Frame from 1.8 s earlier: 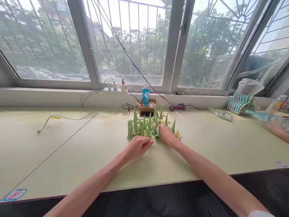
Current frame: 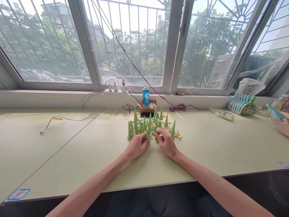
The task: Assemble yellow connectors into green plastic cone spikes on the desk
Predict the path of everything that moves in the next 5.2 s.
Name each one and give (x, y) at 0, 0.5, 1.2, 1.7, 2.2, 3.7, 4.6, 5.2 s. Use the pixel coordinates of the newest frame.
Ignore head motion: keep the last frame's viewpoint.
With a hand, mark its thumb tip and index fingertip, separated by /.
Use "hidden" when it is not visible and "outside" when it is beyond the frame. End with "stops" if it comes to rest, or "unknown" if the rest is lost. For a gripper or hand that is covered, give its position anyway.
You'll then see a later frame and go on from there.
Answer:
yellow connector: (154, 134) (154, 135) (154, 135) (153, 136) (152, 138) stops
left hand: (149, 139)/(144, 143) (148, 136)/(142, 141) (149, 135)/(142, 141) (151, 135)/(143, 140) (153, 135)/(150, 140) stops
right hand: (156, 134)/(155, 135) (156, 135)/(154, 136) (156, 135)/(155, 136) (155, 136)/(154, 137) (154, 137)/(153, 137) (154, 136)/(157, 145) stops

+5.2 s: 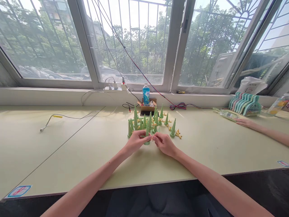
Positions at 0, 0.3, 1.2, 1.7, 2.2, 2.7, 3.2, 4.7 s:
left hand: (153, 136)/(152, 139) (154, 136)/(151, 139) (153, 135)/(151, 139) (153, 137)/(152, 140) (152, 135)/(151, 139) (152, 139)/(151, 140) (153, 139)/(151, 140) (154, 142)/(148, 145)
right hand: (153, 136)/(154, 142) (152, 136)/(152, 140) (152, 138)/(152, 138) (154, 136)/(157, 144) (152, 138)/(153, 140) (153, 140)/(155, 146) (153, 137)/(157, 145) (157, 130)/(162, 141)

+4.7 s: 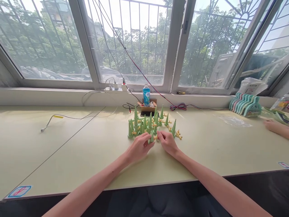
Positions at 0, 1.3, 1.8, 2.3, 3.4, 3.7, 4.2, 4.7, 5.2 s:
green plastic cone spike: (152, 137) (143, 134) (143, 134) (143, 134) hidden hidden hidden hidden hidden
green plastic cone spike: hidden hidden (132, 125) (125, 123) (149, 138) (148, 140) stops
green plastic cone spike: (174, 128) (174, 128) (174, 128) (174, 128) (174, 128) (173, 131) (166, 126) (163, 128) (162, 127)
yellow connector: (156, 138) (147, 135) (147, 135) (147, 135) hidden hidden hidden hidden hidden
left hand: (154, 143)/(149, 146) (139, 135)/(135, 137) (132, 118)/(131, 119) (125, 115)/(124, 117) (149, 135)/(149, 137) (149, 135)/(147, 139) (150, 136)/(147, 141) stops
right hand: (157, 131)/(162, 141) (155, 135)/(160, 144) (155, 135)/(160, 144) (155, 135)/(160, 144) (169, 121)/(177, 116) (169, 126)/(174, 128) (165, 119)/(167, 124) (161, 123)/(165, 124) (170, 124)/(168, 121)

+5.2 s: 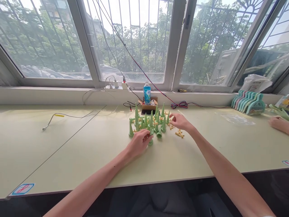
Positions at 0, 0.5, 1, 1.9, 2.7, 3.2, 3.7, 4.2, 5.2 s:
bunch of yellow connectors: (180, 134) (178, 132) (172, 127) (165, 135) (165, 136) (165, 136) hidden hidden hidden
yellow connector: hidden hidden hidden hidden hidden hidden (162, 135) (157, 134) (154, 134)
right hand: (171, 123)/(169, 119) (173, 133)/(173, 124) (169, 131)/(168, 125) (164, 138)/(163, 136) (172, 130)/(171, 132) (163, 137)/(163, 138) (163, 136)/(163, 139) (159, 136)/(159, 137) (157, 133)/(156, 134)

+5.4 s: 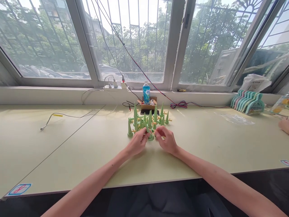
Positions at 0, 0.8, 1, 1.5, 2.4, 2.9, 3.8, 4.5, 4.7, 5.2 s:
left hand: (150, 133)/(149, 137) (151, 133)/(151, 136) (151, 134)/(151, 136) (150, 133)/(150, 136) (149, 137)/(152, 138) (145, 127)/(145, 139) (152, 136)/(146, 141) (151, 136)/(152, 135) (153, 137)/(151, 133) (150, 130)/(147, 146)
right hand: (156, 132)/(156, 133) (155, 132)/(157, 134) (155, 132)/(158, 136) (155, 133)/(155, 136) (154, 134)/(158, 140) (158, 130)/(160, 136) (156, 132)/(160, 139) (158, 132)/(160, 140) (159, 132)/(161, 140) (156, 137)/(160, 143)

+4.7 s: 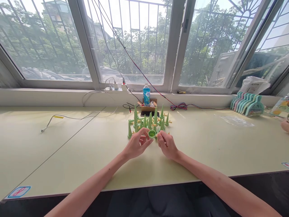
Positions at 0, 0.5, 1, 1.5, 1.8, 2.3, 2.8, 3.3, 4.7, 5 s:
green plastic cone spike: (152, 134) (150, 140) (151, 142) (150, 136) (150, 135) (151, 135) (151, 136) (153, 140) stops
left hand: (153, 139)/(151, 135) (150, 132)/(148, 148) (152, 136)/(146, 149) (154, 142)/(146, 146) (154, 143)/(148, 143) (152, 141)/(149, 139) (151, 131)/(151, 144) (154, 139)/(148, 144) (150, 131)/(150, 148) (151, 134)/(150, 149)

